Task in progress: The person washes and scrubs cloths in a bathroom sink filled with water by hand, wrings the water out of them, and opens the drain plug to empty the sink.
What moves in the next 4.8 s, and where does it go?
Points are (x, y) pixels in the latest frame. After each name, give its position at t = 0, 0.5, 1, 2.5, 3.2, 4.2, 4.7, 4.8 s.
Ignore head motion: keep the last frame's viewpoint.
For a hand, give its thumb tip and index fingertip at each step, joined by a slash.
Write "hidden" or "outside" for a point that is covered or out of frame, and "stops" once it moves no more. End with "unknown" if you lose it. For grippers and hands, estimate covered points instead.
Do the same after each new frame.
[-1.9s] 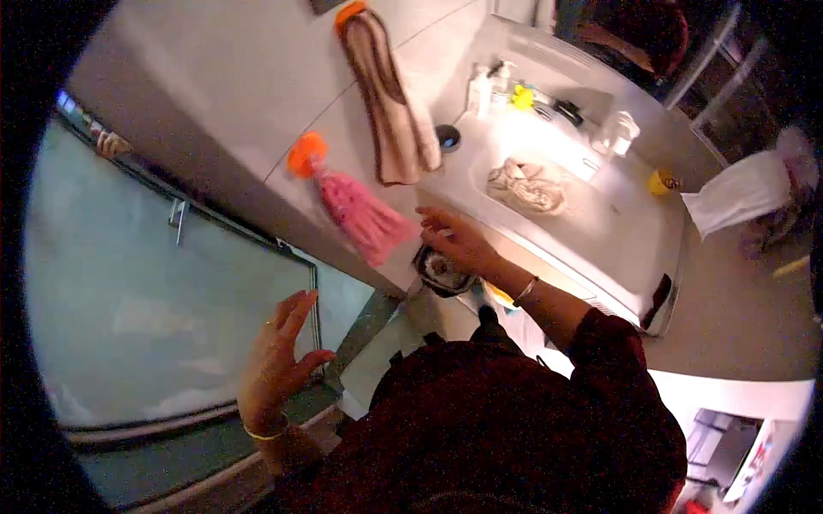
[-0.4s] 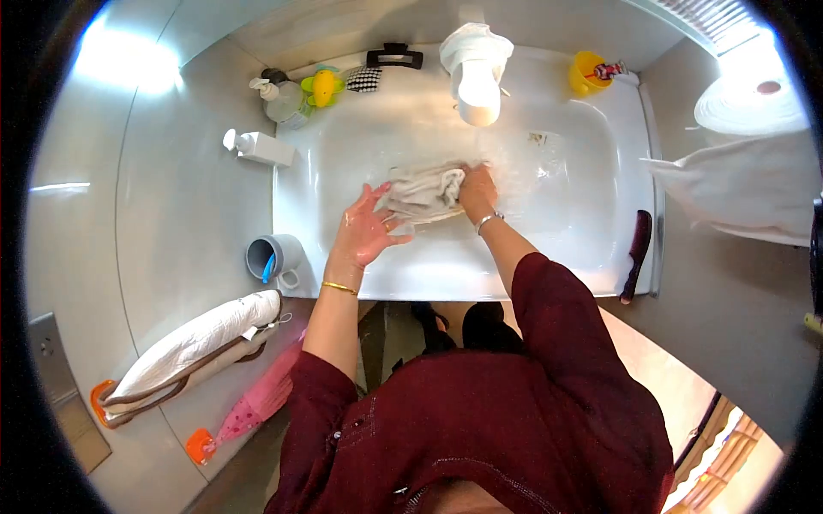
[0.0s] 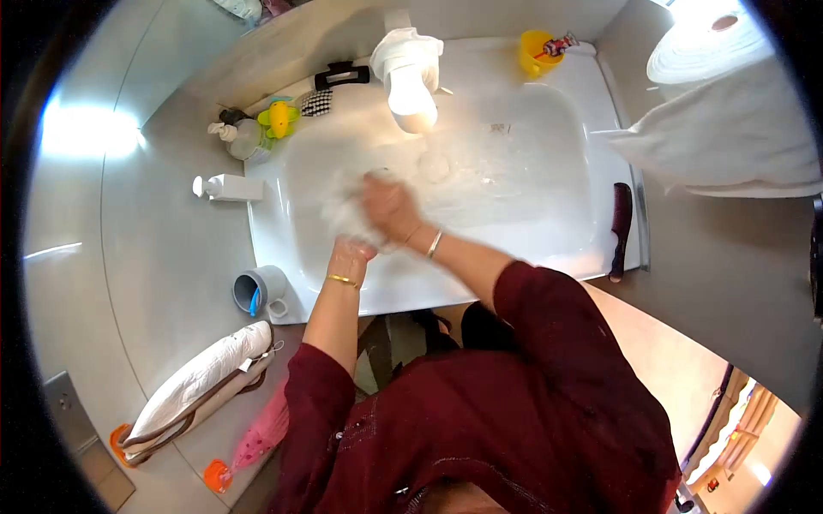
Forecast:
wet off-white cloth: (352, 212) (416, 206) (394, 212) (439, 243) (386, 274) (403, 257) (419, 269) (426, 257)
left hand: (349, 193)/(370, 184) (349, 226)/(337, 214) (363, 190)/(378, 185) (373, 218)/(389, 212) (353, 231)/(365, 222) (383, 231)/(381, 226) (371, 220)/(371, 221) (376, 207)/(373, 214)
right hand: (368, 199)/(368, 188) (464, 203)/(460, 196) (412, 182)/(416, 172) (392, 279)/(399, 259) (372, 247)/(394, 211) (422, 246)/(418, 227) (426, 224)/(425, 223) (438, 207)/(440, 206)

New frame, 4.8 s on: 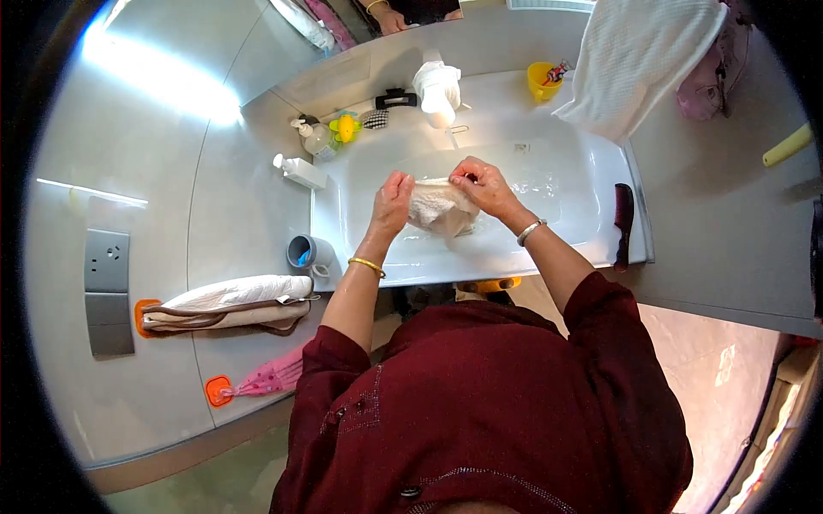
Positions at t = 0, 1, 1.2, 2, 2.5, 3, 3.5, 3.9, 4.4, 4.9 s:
wet off-white cloth: (441, 208) (473, 200) (472, 189) (472, 186) (457, 189) (447, 205) (459, 203) (485, 191) (459, 192) (465, 203)
left hand: (411, 178)/(408, 186) (451, 148)/(463, 154) (455, 151)/(467, 160) (460, 146)/(471, 155) (413, 183)/(411, 176) (381, 191)/(373, 185) (398, 233)/(400, 230) (408, 189)/(419, 204) (423, 186)/(426, 182) (427, 237)/(429, 234)
right hand: (454, 179)/(456, 181) (451, 147)/(455, 156) (462, 140)/(467, 153) (461, 141)/(470, 152) (499, 157)/(494, 149) (516, 178)/(514, 174) (506, 192)/(507, 191) (431, 179)/(439, 181) (496, 190)/(501, 184) (481, 231)/(477, 227)

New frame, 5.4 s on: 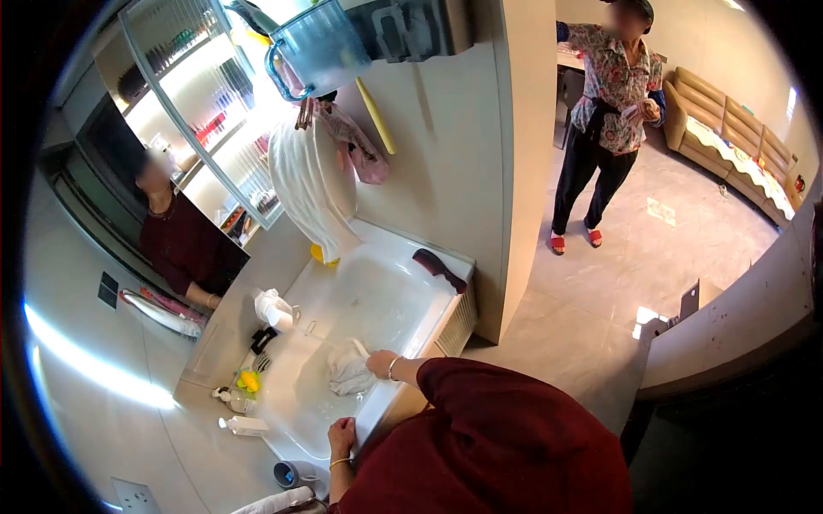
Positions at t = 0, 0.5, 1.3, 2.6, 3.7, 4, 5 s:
wet off-white cloth: (350, 368) (345, 380) (349, 366) (345, 386) (330, 388) (352, 367) (318, 361)
left hand: (352, 419)/(350, 421) (355, 414)/(340, 405) (303, 377)/(300, 373) (337, 419)/(329, 419) (195, 474)/(180, 476) (298, 421)/(296, 419) (304, 380)/(316, 378)
right hand: (378, 370)/(378, 369) (324, 402)/(317, 395) (372, 325)/(378, 314) (359, 366)/(359, 357) (361, 376)/(349, 361) (369, 330)/(375, 319) (319, 368)/(320, 370)

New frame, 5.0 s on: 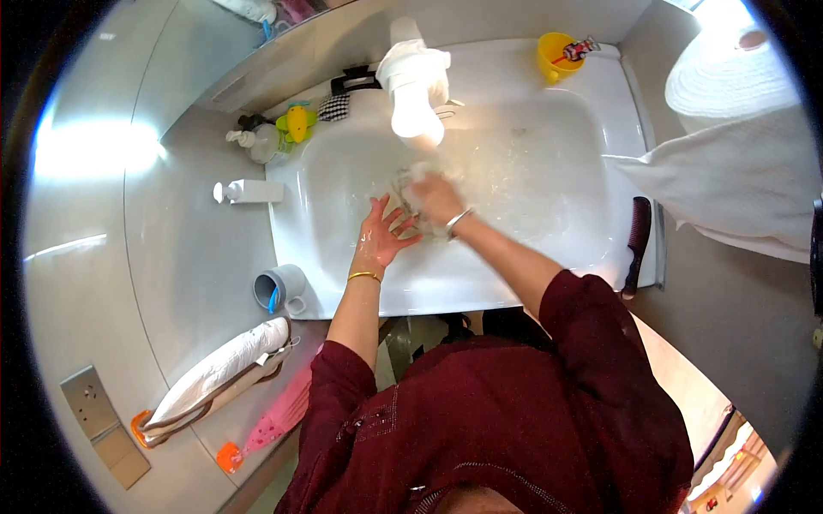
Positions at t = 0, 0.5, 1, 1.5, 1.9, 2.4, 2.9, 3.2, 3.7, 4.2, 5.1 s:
wet off-white cloth: (419, 199) (426, 200) (443, 199) (414, 350) (448, 237) (442, 242) (437, 196) (421, 205) (423, 210) (403, 201) (454, 195)
left hand: (376, 198)/(392, 190) (380, 199)/(390, 194) (410, 241)/(370, 208) (358, 364)/(361, 352) (265, 489)/(238, 488) (360, 493)/(350, 475) (365, 236)/(368, 231) (397, 214)/(402, 204) (362, 224)/(354, 217) (351, 202)/(351, 205) (368, 189)/(384, 186)
right hand: (410, 192)/(406, 188) (426, 183)/(431, 182) (486, 198)/(500, 164) (344, 197)/(334, 223) (430, 207)/(432, 187) (455, 250)/(460, 235) (461, 157)/(478, 150) (379, 220)/(387, 205) (460, 168)/(452, 158) (455, 158)/(463, 144) (390, 186)/(393, 184)

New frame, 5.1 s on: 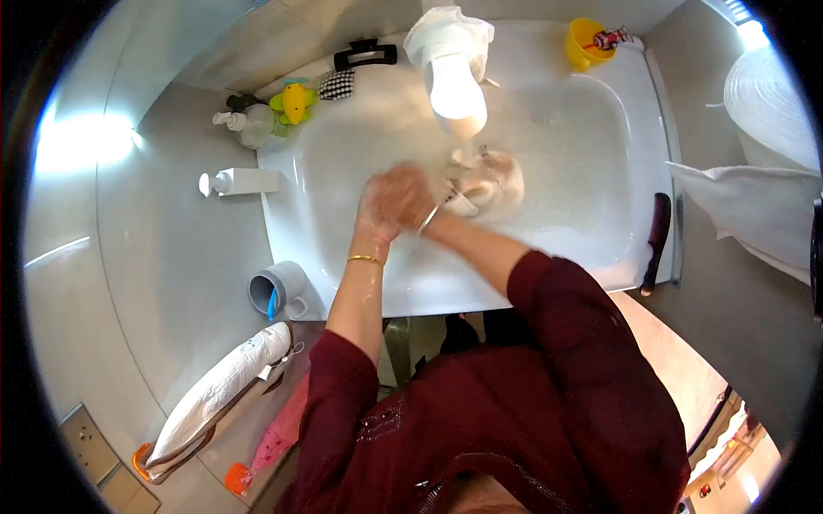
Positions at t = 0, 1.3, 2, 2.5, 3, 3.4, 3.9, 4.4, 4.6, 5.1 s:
wet off-white cloth: (473, 184) (437, 191) (407, 185) (433, 192) (448, 185) (400, 214) (398, 207) (400, 223) (409, 212) (437, 180)
left hand: (377, 177)/(394, 173) (378, 180)/(388, 173) (371, 185)/(389, 178) (374, 195)/(387, 193) (343, 189)/(353, 186) (384, 184)/(403, 178) (370, 185)/(388, 171) (374, 189)/(396, 183) (355, 207)/(378, 195) (403, 291)/(392, 286)
right hand: (396, 173)/(399, 170) (480, 155)/(482, 148) (361, 231)/(368, 224) (383, 204)/(392, 196) (474, 157)/(485, 155) (409, 191)/(412, 188) (365, 217)/(368, 212) (358, 241)/(358, 227) (463, 174)/(459, 162) (492, 186)/(490, 168)

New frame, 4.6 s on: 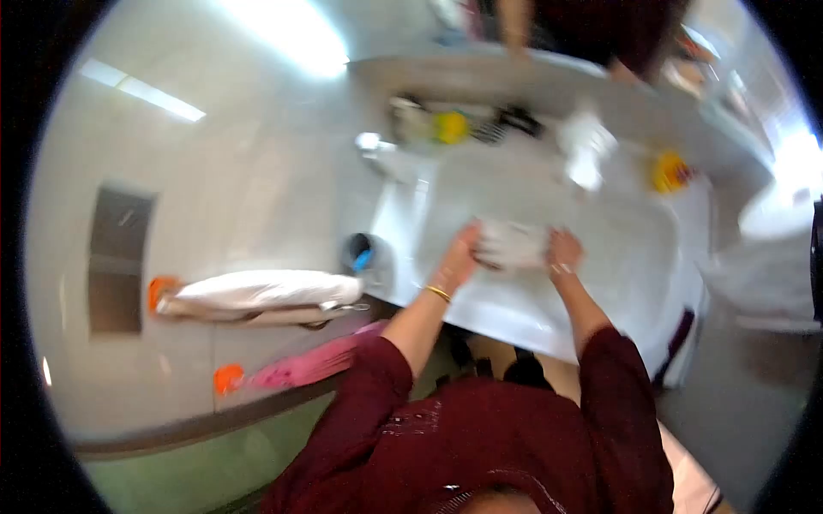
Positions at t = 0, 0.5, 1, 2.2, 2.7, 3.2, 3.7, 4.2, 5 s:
wet off-white cloth: (512, 244) (531, 232) (525, 246) (496, 244) (513, 253) (532, 261) (535, 243) (523, 251) (518, 250)
left hand: (475, 223)/(492, 224) (470, 307)/(461, 301) (471, 313)/(459, 302) (485, 227)/(505, 230) (493, 232)/(508, 234) (493, 232)/(505, 233) (489, 226)/(492, 233) (491, 230)/(499, 235) (492, 228)/(508, 227)
right hand: (550, 244)/(551, 233) (561, 269)/(565, 254) (552, 270)/(566, 260) (471, 264)/(477, 251) (477, 249)/(478, 247) (496, 240)/(497, 242) (506, 249)/(511, 244) (542, 238)/(545, 242) (481, 257)/(494, 245)

